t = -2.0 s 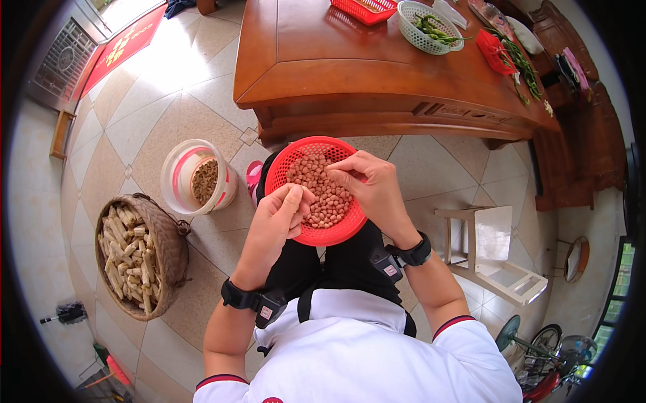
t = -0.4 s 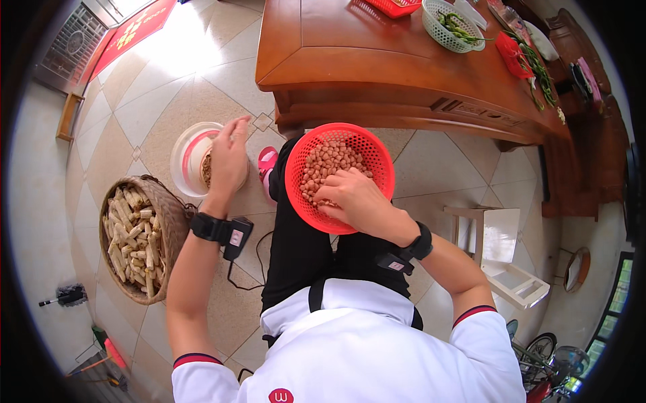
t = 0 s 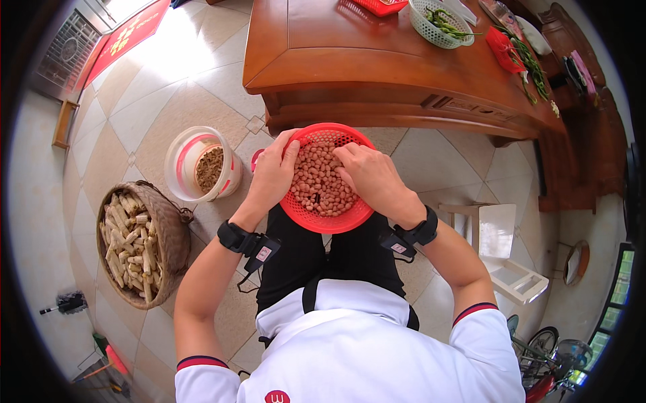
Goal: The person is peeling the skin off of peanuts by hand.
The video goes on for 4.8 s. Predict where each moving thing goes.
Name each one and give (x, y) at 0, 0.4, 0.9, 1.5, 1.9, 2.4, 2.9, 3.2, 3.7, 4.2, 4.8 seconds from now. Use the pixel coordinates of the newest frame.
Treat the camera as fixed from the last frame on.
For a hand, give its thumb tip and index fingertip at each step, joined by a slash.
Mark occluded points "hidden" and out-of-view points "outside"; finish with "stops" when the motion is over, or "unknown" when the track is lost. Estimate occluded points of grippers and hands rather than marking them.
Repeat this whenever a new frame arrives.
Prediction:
small unpeeled peanut: hidden hidden hidden hidden hidden hidden hidden (341, 170) (335, 183) (334, 185) (339, 183)
left hand: (298, 138)/(300, 128) (294, 135)/(300, 130) (282, 130)/(301, 135) (283, 130)/(301, 137) (283, 132)/(297, 141) (285, 132)/(298, 144) (288, 134)/(295, 138) (309, 156)/(313, 157) (325, 180)/(334, 179) (324, 183)/(336, 187) (323, 182)/(339, 188)
right hand: (342, 165)/(343, 159) (316, 172)/(308, 154) (302, 168)/(299, 154) (320, 189)/(314, 175) (318, 208)/(314, 202) (310, 202)/(304, 195) (320, 198)/(318, 190) (345, 169)/(339, 162) (342, 184)/(331, 173) (339, 190)/(330, 176) (342, 186)/(341, 177)

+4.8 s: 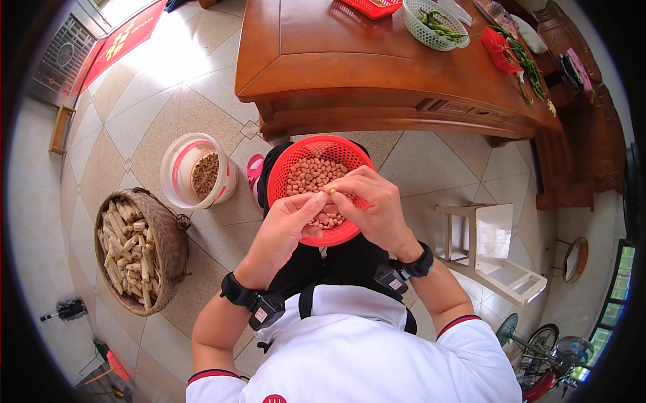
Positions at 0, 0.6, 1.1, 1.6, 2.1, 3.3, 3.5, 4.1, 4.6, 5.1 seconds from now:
small unpeeled peanut: (332, 191) (329, 194) (329, 189) (328, 191) (331, 195) (309, 178) (318, 189) (327, 191) (326, 185) (309, 171)
left hand: (316, 191)/(333, 196) (318, 189)/(330, 196) (316, 187)/(329, 191) (320, 189)/(330, 193) (324, 191)/(332, 199) (284, 191)/(297, 189) (308, 188)/(316, 184) (320, 191)/(325, 194) (316, 182)/(325, 186) (304, 174)/(311, 177)
right hand: (336, 195)/(335, 186) (334, 198)/(329, 185) (334, 192)/(325, 178) (336, 196)/(332, 188) (334, 196)/(340, 199) (313, 179)/(317, 169) (326, 193)/(325, 181) (334, 192)/(331, 191) (335, 181)/(330, 183) (340, 172)/(340, 167)

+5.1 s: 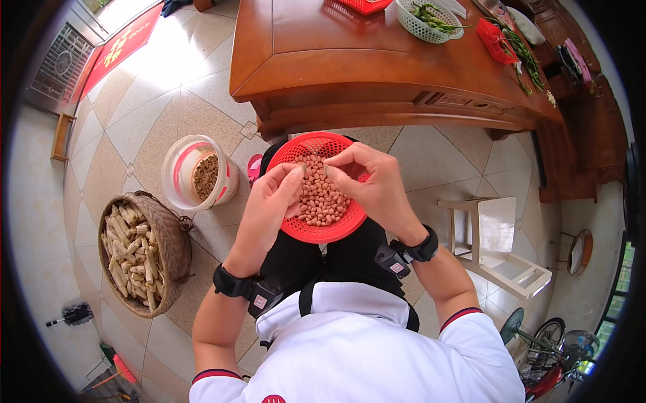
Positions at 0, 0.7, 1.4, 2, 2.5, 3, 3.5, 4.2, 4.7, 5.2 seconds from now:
left hand: (300, 171)/(307, 173) (164, 176)/(167, 169) (290, 142)/(302, 139) (291, 144)/(301, 138) (294, 148)/(299, 142) (295, 159)/(297, 152) (295, 169)/(302, 164) (314, 188)/(319, 181) (320, 188)/(324, 187) (313, 176)/(321, 179)
right hand: (334, 167)/(334, 162) (345, 170)/(348, 168) (321, 175)/(320, 164) (323, 204)/(325, 197) (317, 172)/(321, 165) (319, 175)/(320, 165) (315, 177)/(320, 169) (329, 184)/(324, 180) (329, 189)/(333, 192) (331, 177)/(332, 182)

